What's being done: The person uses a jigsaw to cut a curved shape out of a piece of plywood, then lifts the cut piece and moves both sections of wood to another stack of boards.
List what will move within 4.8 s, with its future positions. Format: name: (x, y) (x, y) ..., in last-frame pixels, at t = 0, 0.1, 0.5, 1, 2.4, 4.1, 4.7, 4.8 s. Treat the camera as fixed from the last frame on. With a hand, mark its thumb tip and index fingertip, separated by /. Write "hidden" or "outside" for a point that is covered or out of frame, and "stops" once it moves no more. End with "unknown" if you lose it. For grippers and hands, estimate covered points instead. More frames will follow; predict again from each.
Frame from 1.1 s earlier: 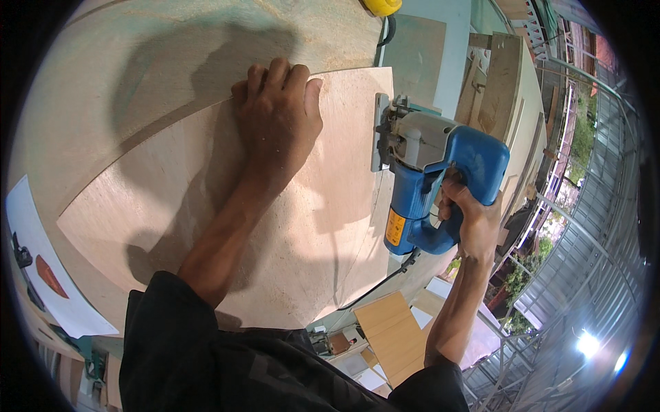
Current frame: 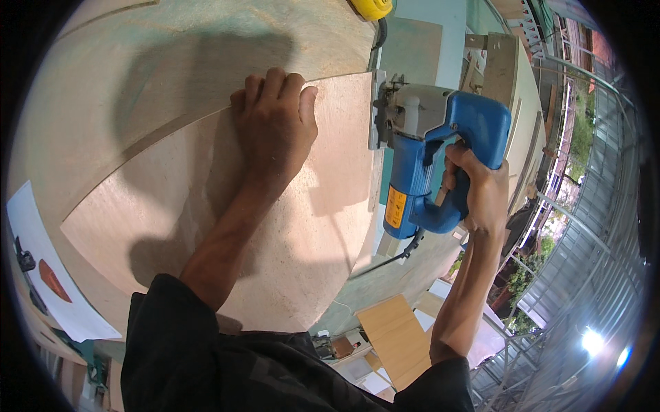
blue and silver jigsaw: (435, 149) (437, 139) (437, 181) (445, 186) (431, 176) (436, 174) (433, 176) (433, 179)
left hand: (310, 91)/(300, 84) (311, 89)/(300, 83) (307, 88)/(296, 89) (301, 87)/(290, 86) (309, 116)/(298, 116) (307, 120)/(299, 119) (299, 117)/(293, 114) (300, 115)/(294, 112)
right hand: (453, 147)/(451, 157) (455, 130)/(453, 143) (450, 183)/(448, 185) (464, 180)/(457, 189) (449, 178)/(448, 178) (452, 179)/(451, 181) (448, 184)/(447, 184) (448, 183)/(446, 184)

